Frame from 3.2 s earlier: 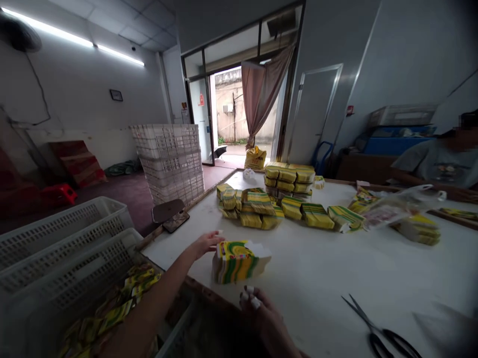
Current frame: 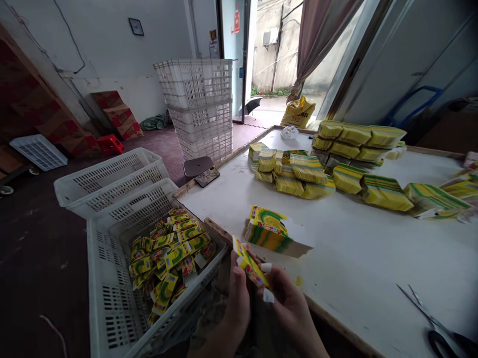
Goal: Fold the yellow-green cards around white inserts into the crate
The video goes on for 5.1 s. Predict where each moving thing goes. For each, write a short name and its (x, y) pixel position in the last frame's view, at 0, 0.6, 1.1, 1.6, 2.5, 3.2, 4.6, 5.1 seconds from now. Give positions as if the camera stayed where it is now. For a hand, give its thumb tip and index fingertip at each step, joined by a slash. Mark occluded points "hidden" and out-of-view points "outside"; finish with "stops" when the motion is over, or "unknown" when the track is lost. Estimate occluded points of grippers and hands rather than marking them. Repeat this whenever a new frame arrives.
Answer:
yellow-green card carton: (250, 265) (261, 307) (280, 304) (282, 304) (288, 308) (288, 309) (292, 333) (268, 304)
left hand: (235, 263)/(253, 257) (281, 356)/(269, 272) (284, 328)/(271, 279) (275, 321)/(274, 289) (273, 319)/(280, 293) (268, 320)/(280, 296) (280, 348)/(285, 318) (271, 320)/(264, 285)
right hand: (257, 289)/(258, 269) (270, 321)/(266, 326) (291, 303)/(277, 282) (293, 313)/(280, 301) (297, 326)/(292, 335) (294, 321)/(291, 330) (289, 335)/(289, 348) (267, 316)/(262, 299)

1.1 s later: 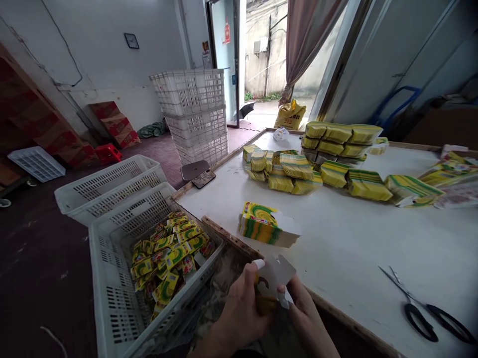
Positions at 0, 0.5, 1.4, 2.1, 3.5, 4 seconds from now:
yellow-green card carton: (270, 285) (273, 286) (278, 288) (278, 290) (281, 310) (261, 288)
left hand: (275, 307)/(263, 265) (268, 303)/(266, 273) (266, 301)/(270, 275) (262, 303)/(271, 279) (272, 325)/(275, 296) (264, 302)/(257, 271)
right hand: (279, 282)/(268, 267) (282, 292)/(271, 284) (284, 302)/(281, 311) (283, 299)/(281, 308) (278, 311)/(280, 324) (260, 297)/(256, 284)

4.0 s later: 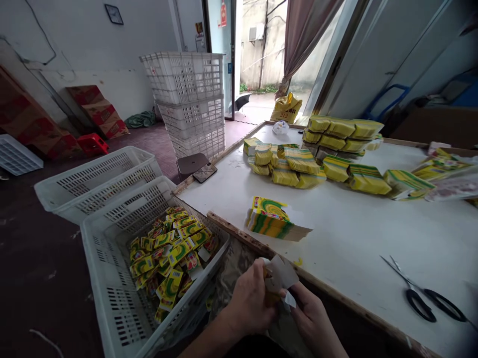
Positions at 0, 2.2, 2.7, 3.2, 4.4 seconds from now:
yellow-green card carton: (276, 282) hidden hidden (258, 249) (262, 244)

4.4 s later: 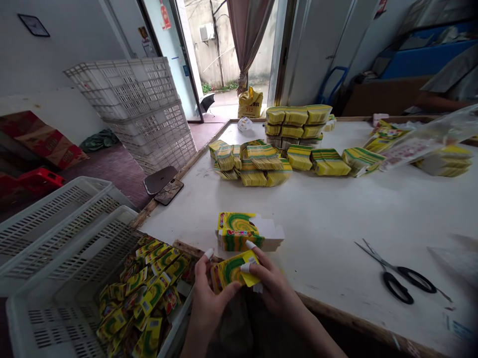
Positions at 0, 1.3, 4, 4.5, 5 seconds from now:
yellow-green card carton: (246, 224) (246, 224) (245, 287) (234, 287) (244, 302)
left hand: (233, 279)/(215, 254) (227, 278)/(219, 268) unknown
right hand: (255, 280)/(242, 272) (256, 277)/(257, 247) (244, 302)/(243, 301) (259, 318)/(251, 297) (252, 284)/(247, 292)

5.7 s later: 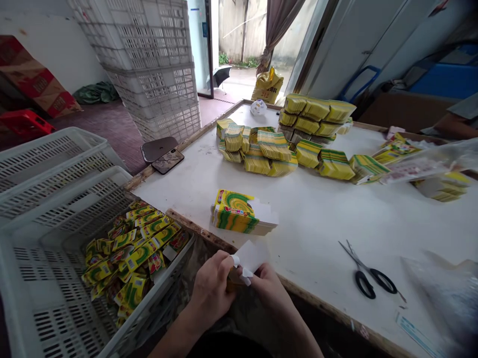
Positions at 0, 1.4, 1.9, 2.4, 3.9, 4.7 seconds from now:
yellow-green card carton: (243, 266) (147, 239) hidden hidden hidden hidden
yellow-green card carton: (241, 205) (241, 205) (227, 224) (221, 260) (240, 260) (241, 262)
left hand: (232, 275)/(235, 263) (168, 246)/(179, 235) (203, 261)/(211, 240) unknown
right hand: (237, 268)/(233, 264) (254, 228)/(256, 211) (243, 242)/(243, 223) (225, 277)/(229, 266) (251, 259)/(245, 268) (248, 266)/(241, 276)

